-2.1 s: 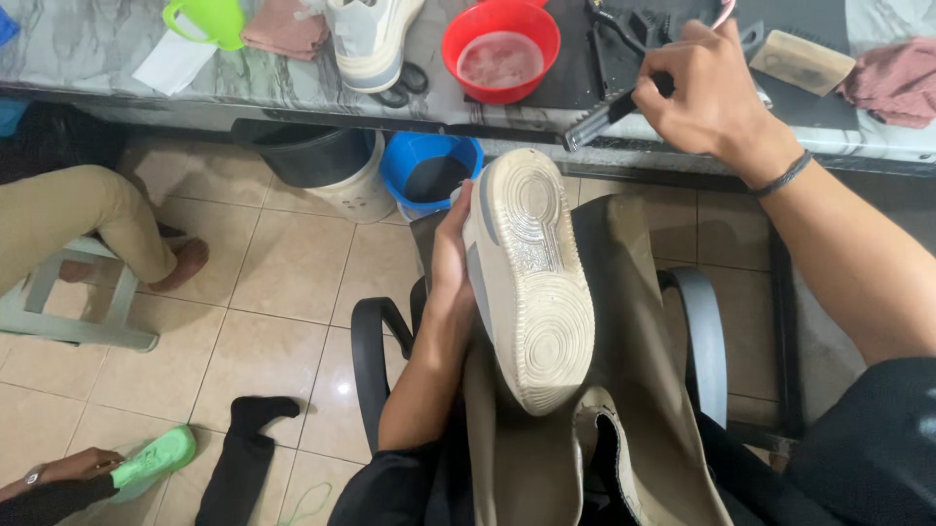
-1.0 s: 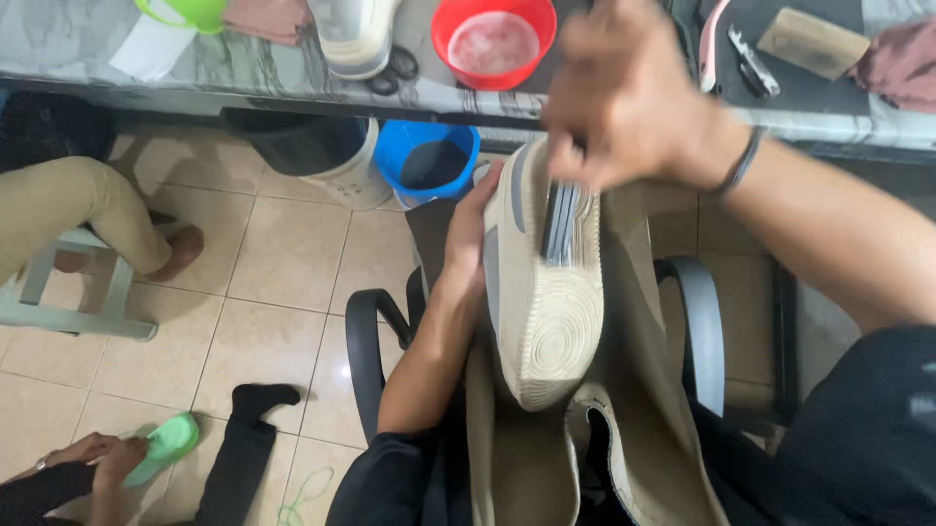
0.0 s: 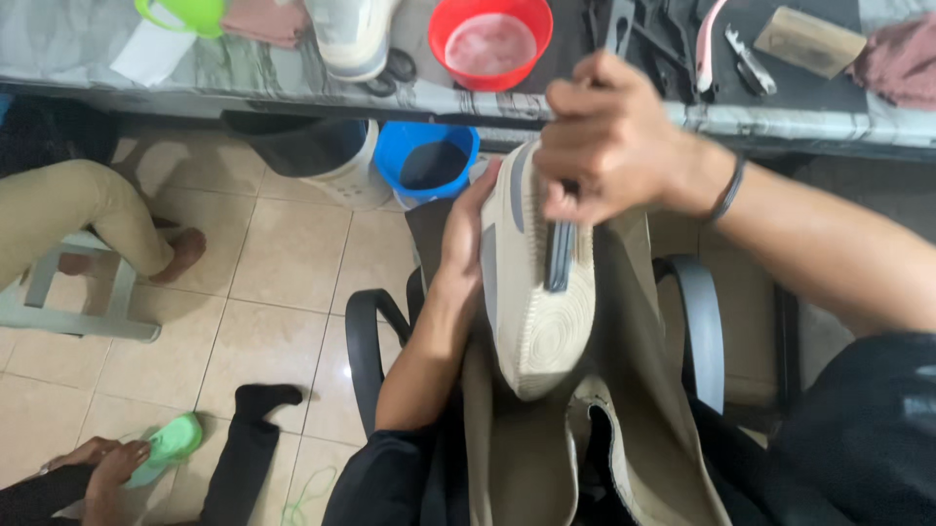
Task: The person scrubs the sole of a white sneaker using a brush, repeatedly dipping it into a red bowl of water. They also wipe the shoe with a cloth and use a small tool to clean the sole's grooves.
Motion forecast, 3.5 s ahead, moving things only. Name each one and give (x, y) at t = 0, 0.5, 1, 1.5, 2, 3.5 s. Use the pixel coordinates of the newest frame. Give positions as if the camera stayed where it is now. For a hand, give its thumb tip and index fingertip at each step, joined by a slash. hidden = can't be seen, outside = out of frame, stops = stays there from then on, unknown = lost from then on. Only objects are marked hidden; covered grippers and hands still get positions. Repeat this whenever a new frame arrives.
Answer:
white and grey sneaker: (535, 269) (538, 274) (531, 267) (538, 268) (527, 242) (529, 266)
black long-handled scrub brush: (567, 212) (577, 144) (564, 210) (588, 141) (591, 217) (612, 227)
left hand: (499, 168)/(534, 176) (502, 175)/(535, 178) (496, 172)/(529, 179) (496, 172)/(522, 178) (453, 172)/(475, 170) (448, 184)/(481, 171)
right hand: (542, 181)/(573, 179) (583, 98)/(605, 109) (546, 167)/(577, 172) (591, 94)/(626, 99) (598, 196)/(610, 224) (616, 194)/(630, 228)

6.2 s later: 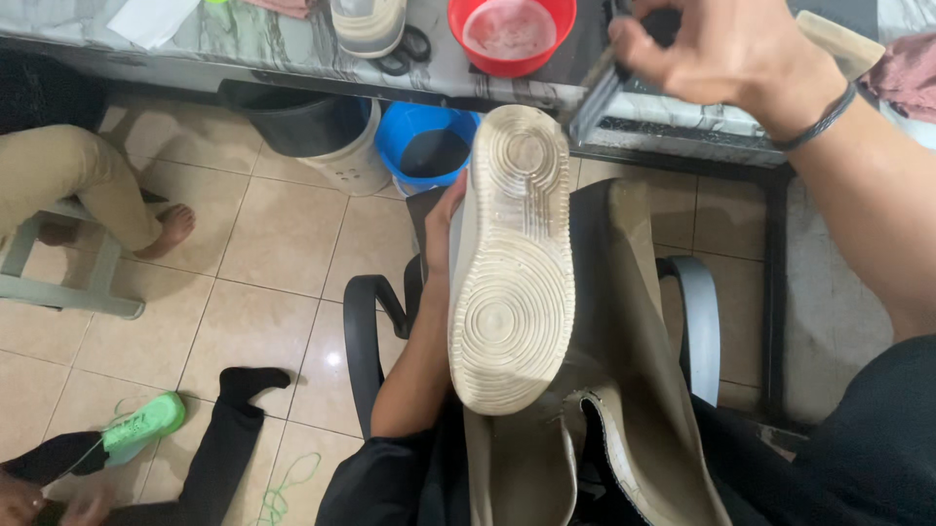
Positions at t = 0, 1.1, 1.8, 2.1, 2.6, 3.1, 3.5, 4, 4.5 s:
white and grey sneaker: (512, 259) (526, 265) (527, 259) (529, 266) (518, 271) (532, 268) (534, 273) stops
black long-handled scrub brush: (619, 73) (627, 138) (639, 126) (629, 160) (610, 220) (643, 137) (641, 144) (610, 199) (632, 160)
left hand: (479, 243)/(504, 234) (442, 254)/(467, 247) (442, 244)/(469, 240) (441, 242)/(470, 240) (478, 201)/(513, 198) (500, 200)/(538, 201) (499, 199)/(509, 188) (497, 196)/(524, 198) (506, 204)/(511, 189)
right hand: (622, 38)/(645, 40) (638, 108)/(664, 118) (654, 100)/(665, 108) (633, 132)/(650, 139) (596, 194)/(636, 208) (658, 110)/(665, 120) (660, 119)/(671, 128) (612, 168)/(637, 185) (645, 129)/(660, 145)

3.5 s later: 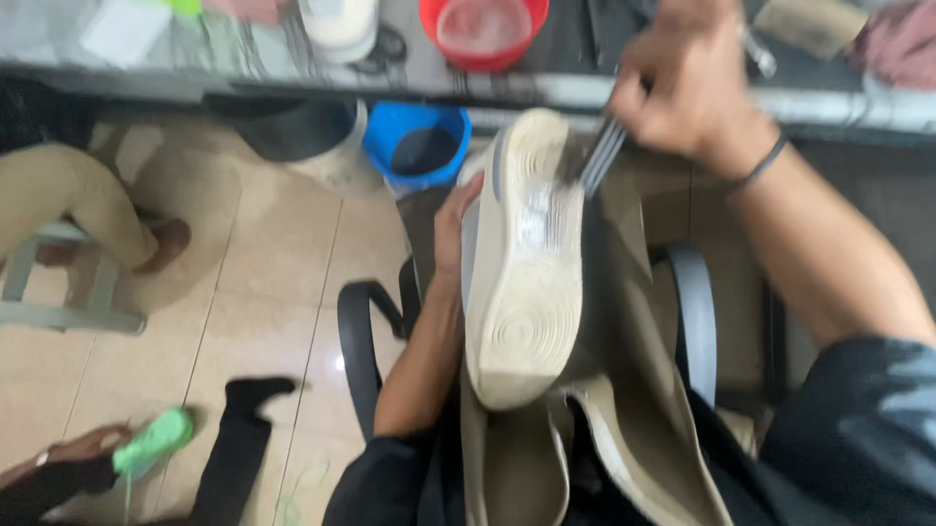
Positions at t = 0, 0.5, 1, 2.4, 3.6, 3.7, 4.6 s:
white and grey sneaker: (522, 259) (519, 259) (525, 263) (518, 259) (527, 274) (532, 283) (500, 256)
black long-handled scrub brush: (620, 120) (592, 179) (612, 137) (580, 196) (578, 197) (584, 156) outside
left hand: (481, 186)/(491, 174) (478, 183)/(506, 183) (490, 191)/(495, 175) (489, 178)/(512, 178) (510, 193)/(522, 198) (511, 200)/(522, 199) (443, 196)/(464, 192)
right hand: (638, 92)/(650, 101) (591, 146)/(618, 162) (623, 103)/(640, 119) (562, 164)/(604, 175) (556, 155)/(590, 160) (576, 110)/(602, 126) outside

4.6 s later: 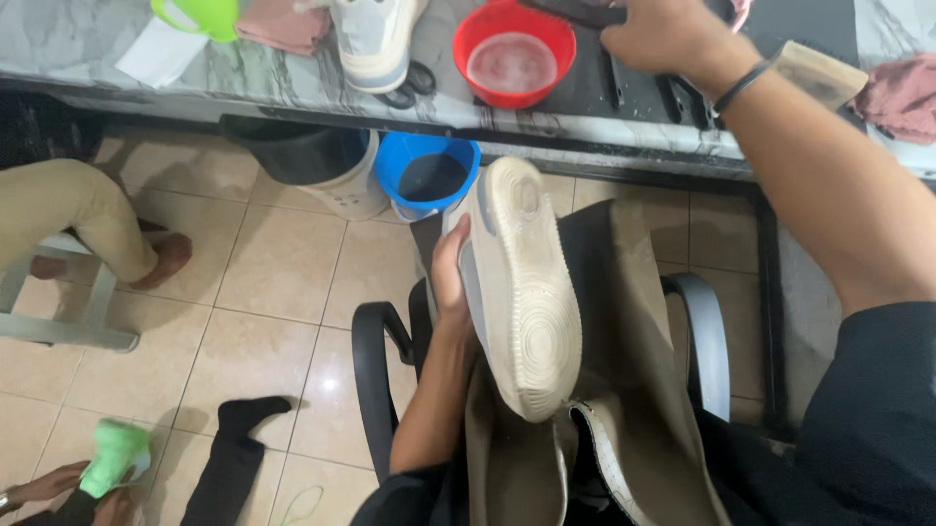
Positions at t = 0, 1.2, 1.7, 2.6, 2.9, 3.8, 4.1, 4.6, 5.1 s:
white and grey sneaker: (521, 285) (539, 281) (549, 277) (535, 284) (532, 273) (536, 277) (540, 280) (524, 281) (522, 293)
black long-handled scrub brush: (603, 15) (620, 225) (598, 239) (611, 222) (613, 227) (613, 237) (600, 249) (619, 215) (614, 178)
left hand: (467, 224)/(486, 221) (503, 232)/(492, 213) (503, 227)/(496, 208) (499, 225)/(486, 211) (483, 225)/(473, 206) (481, 212)/(475, 202) (496, 212)/(479, 203) (471, 206)/(455, 209) (461, 227)/(469, 215)
right hand: (619, 38)/(614, 27) (628, 211)/(624, 244) (599, 225)/(600, 249) (619, 210)/(629, 232) (629, 214)/(638, 236) (617, 220)/(625, 247) (599, 231)/(614, 263) (626, 202)/(642, 234) (630, 169)/(617, 190)

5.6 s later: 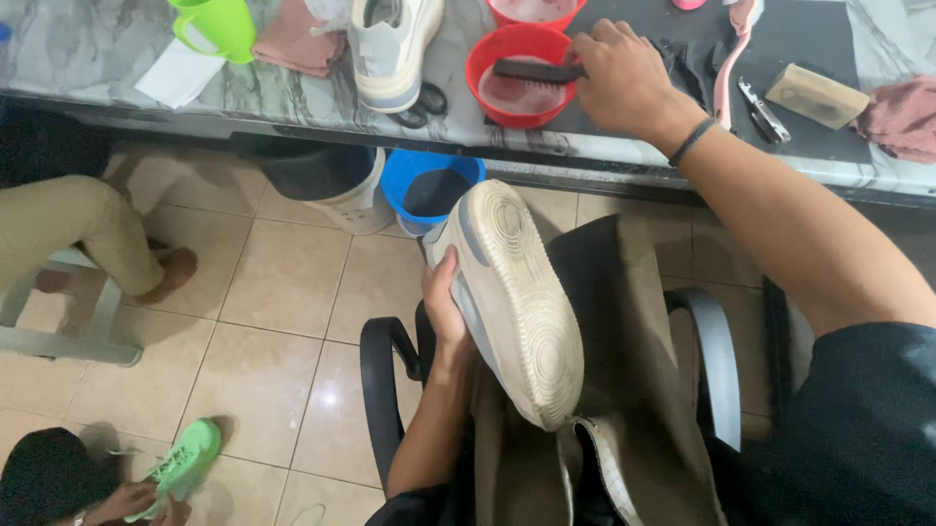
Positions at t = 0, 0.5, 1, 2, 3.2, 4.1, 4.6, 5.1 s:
white and grey sneaker: (515, 301) (515, 303) (542, 304) (544, 298) (542, 313) stops
black long-handled scrub brush: (573, 73) (581, 61) (628, 231) (605, 241) (612, 230) (625, 233) (655, 166) (633, 227)
left hand: (451, 257)/(463, 232) (452, 255)/(464, 230) (500, 232)/(482, 228) (496, 249)/(484, 230) (497, 244)/(518, 243) (503, 239)/(515, 252) (515, 245)/(537, 254) (512, 243)/(521, 249)
right hand: (595, 83)/(575, 67) (609, 85)/(587, 49) (631, 219)/(628, 249) (608, 230)/(618, 253) (606, 206)/(633, 219) (621, 205)/(649, 221) (668, 141)/(701, 155) (626, 202)/(660, 214)

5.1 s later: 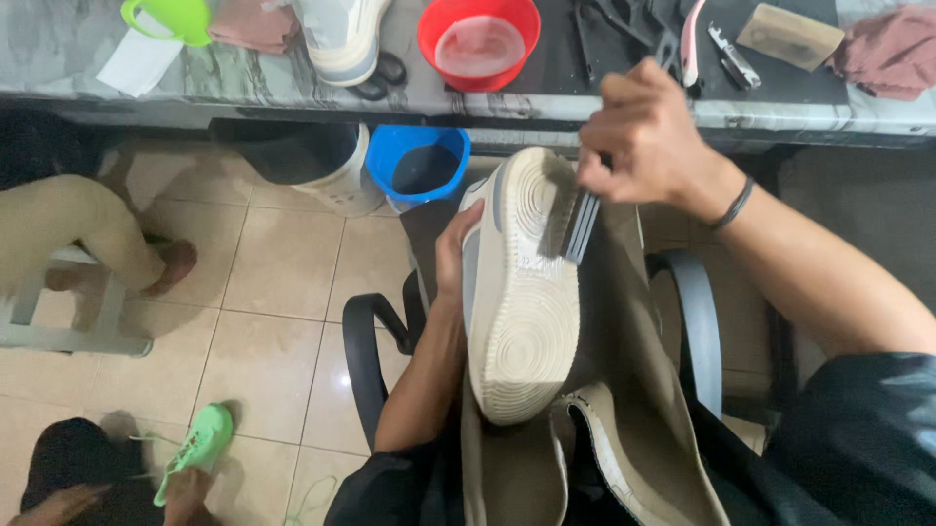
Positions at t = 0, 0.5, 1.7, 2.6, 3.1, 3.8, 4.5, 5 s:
white and grey sneaker: (519, 285) (524, 293) (524, 301) (529, 301) (529, 297) (529, 292) (537, 295) (531, 289)
black long-handled scrub brush: (595, 187) (588, 180) (566, 181) (586, 172) (591, 176) (582, 199) (607, 136) (577, 217)
left hand: (480, 212)/(489, 218) (496, 211)/(506, 222) (510, 216)/(521, 218) (511, 220)/(523, 233) (503, 214)/(519, 219) (503, 210)/(526, 218) (514, 215)/(525, 226) (507, 210)/(523, 215)
right hand: (586, 160)/(623, 171) (575, 150)/(600, 160) (537, 155)/(570, 156) (560, 147)/(598, 152) (571, 149)/(600, 154) (557, 174)/(597, 180) (607, 102)/(633, 121) (560, 185)/(598, 197)

